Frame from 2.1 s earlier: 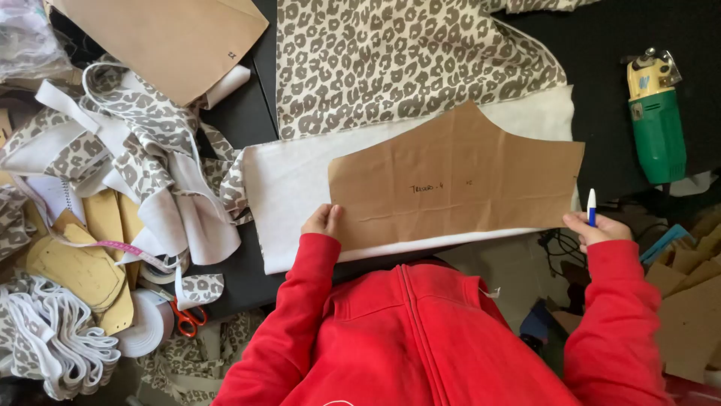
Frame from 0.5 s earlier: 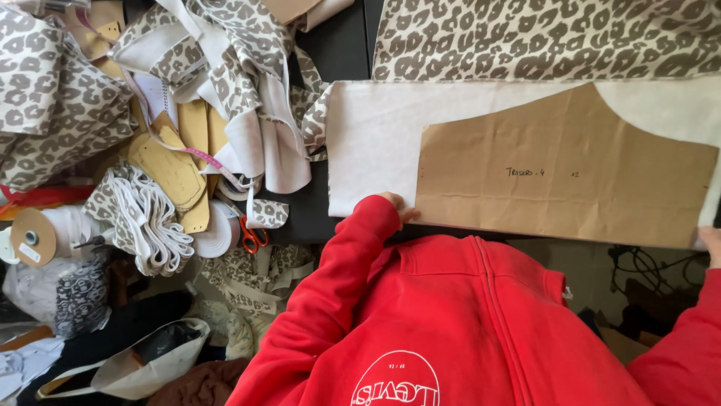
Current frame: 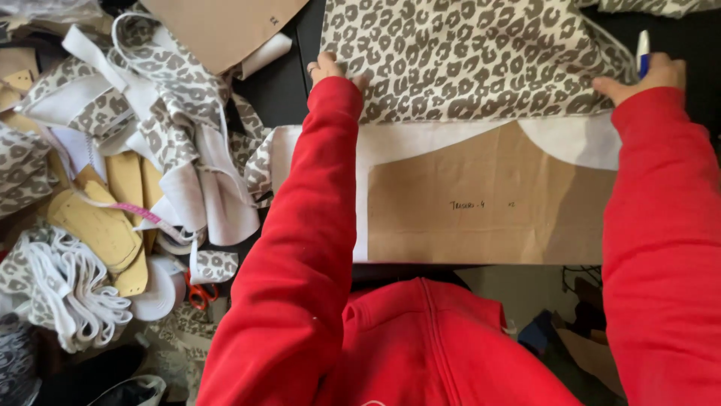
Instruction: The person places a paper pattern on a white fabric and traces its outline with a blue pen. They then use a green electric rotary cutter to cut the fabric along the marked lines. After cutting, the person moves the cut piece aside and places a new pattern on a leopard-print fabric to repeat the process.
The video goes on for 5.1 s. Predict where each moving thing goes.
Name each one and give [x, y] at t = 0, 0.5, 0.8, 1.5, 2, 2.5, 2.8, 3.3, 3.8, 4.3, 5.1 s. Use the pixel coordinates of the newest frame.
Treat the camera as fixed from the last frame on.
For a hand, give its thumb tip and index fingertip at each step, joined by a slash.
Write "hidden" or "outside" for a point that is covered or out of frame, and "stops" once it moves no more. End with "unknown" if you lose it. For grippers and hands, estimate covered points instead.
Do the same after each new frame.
brown paper pattern: [496, 203] [496, 203] [496, 203] [506, 212] [499, 229] [512, 224] [526, 223] [549, 224] [528, 221] [534, 224] [556, 218]
blue pen with white cap: [643, 56] [640, 49] [647, 105] [663, 231] [668, 252] [667, 260] [664, 265] [661, 267] [660, 266] outside [672, 338]
leopard-print fabric: [467, 59] [481, 72] [497, 60] [482, 93] stops
left hand: [361, 81]/[335, 61] [351, 79]/[333, 64] [346, 75]/[352, 46] [329, 258]/[321, 242] [374, 245]/[368, 242] [370, 240]/[369, 230] [434, 251]/[433, 244] [445, 191]/[445, 181] [374, 216]/[364, 208] [573, 275]/[590, 225] [610, 289]/[627, 212]
right hand: [602, 83]/[651, 66] [615, 68]/[642, 58] [635, 87]/[653, 71] [630, 236]/[656, 235] [631, 253]/[638, 249] [627, 256]/[636, 253] [629, 264]/[635, 258] [627, 269]/[638, 261] [627, 262]/[639, 257] outside/[712, 263] [672, 323]/[670, 317]

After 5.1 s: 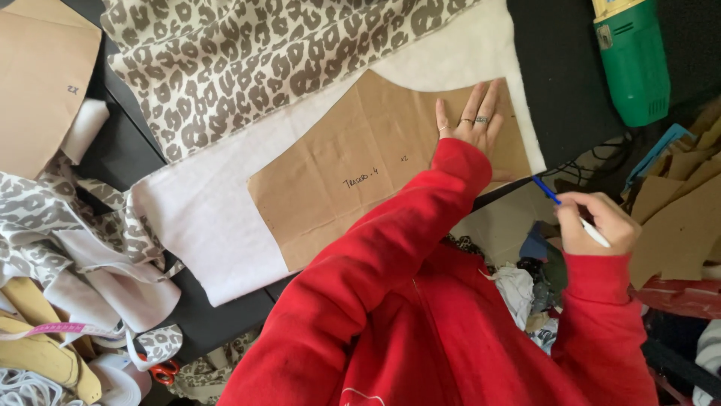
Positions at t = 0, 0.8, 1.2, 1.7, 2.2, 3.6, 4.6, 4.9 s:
brown paper pattern: [389, 164] [392, 181] [398, 166] [351, 201] [323, 207] [317, 216] [300, 223] [300, 223]
blue pen with white cap: [570, 211] [429, 89] [571, 90] [305, 162] [344, 91] [399, 173] [437, 117] [346, 215]
left hand: [517, 181]/[499, 97] [427, 166]/[377, 93] [429, 168]/[382, 92] [349, 221]/[282, 194] [347, 216]/[269, 198] [285, 253]/[277, 219] [285, 257]/[265, 238] [262, 287]/[236, 286]
right hand: [566, 196]/[561, 192] [409, 89]/[409, 84] [536, 86]/[538, 81] [297, 173]/[292, 168] [328, 106]/[330, 101] [396, 192]/[393, 192] [421, 133]/[416, 127] [334, 226]/[327, 221]

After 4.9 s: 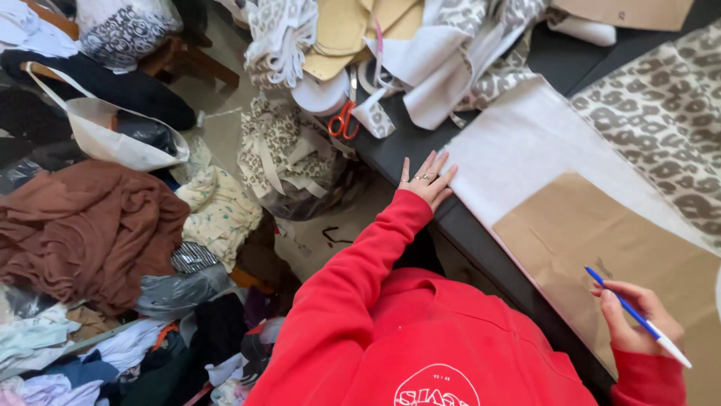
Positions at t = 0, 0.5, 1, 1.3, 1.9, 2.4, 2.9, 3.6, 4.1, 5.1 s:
blue pen with white cap: [638, 317] [580, 271] [573, 270] [573, 269] [562, 233] [496, 159] [529, 171] [574, 186] [536, 189] [548, 221]
pink measuring tape: [379, 39] [379, 39] [379, 39] [379, 39] [490, 34] outside [439, 51] outside [498, 89] [471, 116]
yellow cardboard template: [389, 11] [389, 11] [389, 11] [389, 11] [450, 60] stops
left hand: [451, 192]/[457, 168] [394, 104]/[394, 89] [463, 93]/[446, 56] [437, 46]/[430, 26] [452, 87]/[479, 56] [438, 54]/[460, 12] outside outside [516, 139]/[524, 119] [498, 185]/[518, 177]
right hand: [608, 299]/[611, 291] [555, 253]/[561, 245] [549, 250]/[554, 240] [552, 250]/[557, 242] [537, 217]/[529, 220] [470, 163]/[480, 142] [505, 176]/[505, 164] [551, 185]/[549, 177] [495, 188]/[518, 169] [525, 210]/[532, 207]

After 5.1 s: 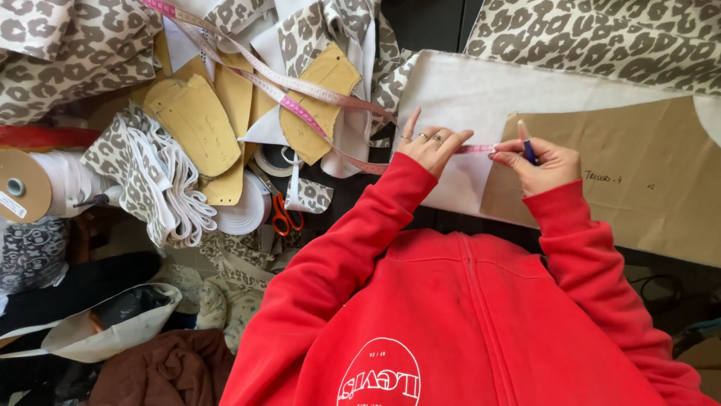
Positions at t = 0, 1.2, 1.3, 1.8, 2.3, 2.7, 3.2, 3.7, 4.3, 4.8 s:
brown paper pattern: [631, 180] [631, 180] [631, 180] [631, 180] [631, 180] [631, 180] [566, 172] [578, 157] [571, 156] [599, 162]
blue pen with white cap: [526, 144] [498, 135] [498, 133] [480, 121] [483, 129] [570, 126] [532, 116] [478, 115] [472, 144] [472, 96]
pink measuring tape: [377, 113] [346, 140] [345, 138] [340, 134] [341, 135] [323, 131] [284, 153] stops
left hand: [454, 149]/[466, 130] [416, 144]/[407, 138] [418, 144]/[407, 137] [419, 143]/[409, 137] [418, 143]/[409, 138] [392, 92]/[392, 93] [447, 199]/[444, 197] [463, 217]/[473, 211] [468, 224]/[489, 202] [468, 230]/[490, 203]
right hand: [497, 151]/[501, 144] [484, 154]/[491, 147] [484, 149]/[491, 143] [448, 128]/[456, 124] [444, 140]/[445, 135] [514, 116]/[511, 110] [520, 118]/[521, 104] [465, 116]/[462, 104] [438, 158]/[437, 157] [442, 123]/[445, 119]

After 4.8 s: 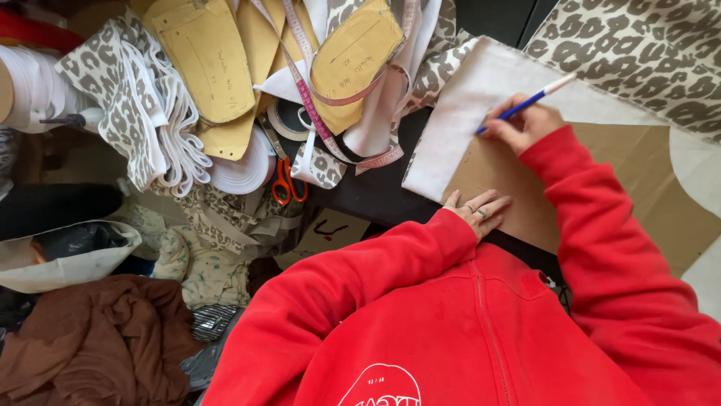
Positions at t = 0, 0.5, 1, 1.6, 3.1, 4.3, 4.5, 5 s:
brown paper pattern: [620, 203] [602, 211] [575, 203] [593, 254] outside hidden hidden hidden
blue pen with white cap: [525, 104] [573, 134] outside outside outside stops
left hand: [475, 238]/[504, 217] [471, 197]/[494, 188] [485, 204]/[481, 156] [465, 253]/[482, 231] [567, 396]/[574, 391] outside [668, 404]/[679, 404] [665, 405]/outside
right hand: [487, 124]/[491, 120] [534, 125]/[535, 119] [709, 193]/[704, 203] [718, 339]/outside outside outside outside outside

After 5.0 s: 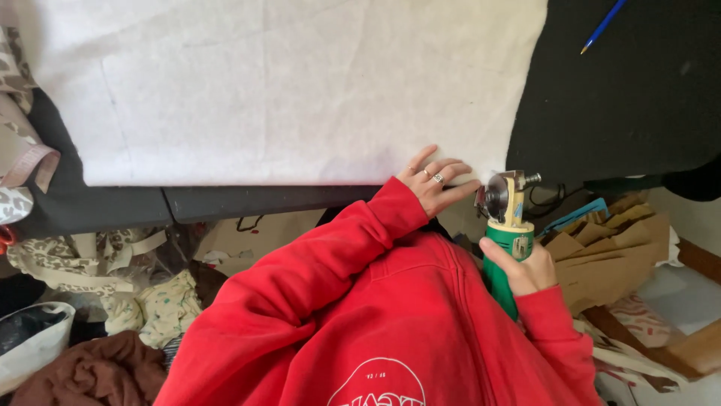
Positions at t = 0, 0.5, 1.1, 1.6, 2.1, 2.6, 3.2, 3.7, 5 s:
folded white fabric: [293, 90] [285, 101] [287, 102] [287, 105] [288, 100] [290, 93] [292, 83] [286, 84] [293, 82]
green electric rotary cutter: [508, 239] [512, 236] [513, 221] [520, 194] [532, 167] [540, 140] [600, 62] [584, 10] outside
left hand: [460, 183]/[477, 181] [457, 184]/[474, 179] [457, 184]/[475, 177] [459, 180]/[477, 175] [458, 180]/[477, 172] [458, 181]/[478, 170] [471, 101]/[480, 84] [468, 84]/[483, 64] [471, 77]/[479, 66]
right hand: [472, 249]/[498, 241] [476, 237]/[502, 235] [471, 214]/[500, 212] [504, 185]/[508, 182] [514, 157]/[518, 162] [520, 127]/[528, 133] [590, 88]/[587, 55] [614, 44]/[596, 0] [581, 31]/outside

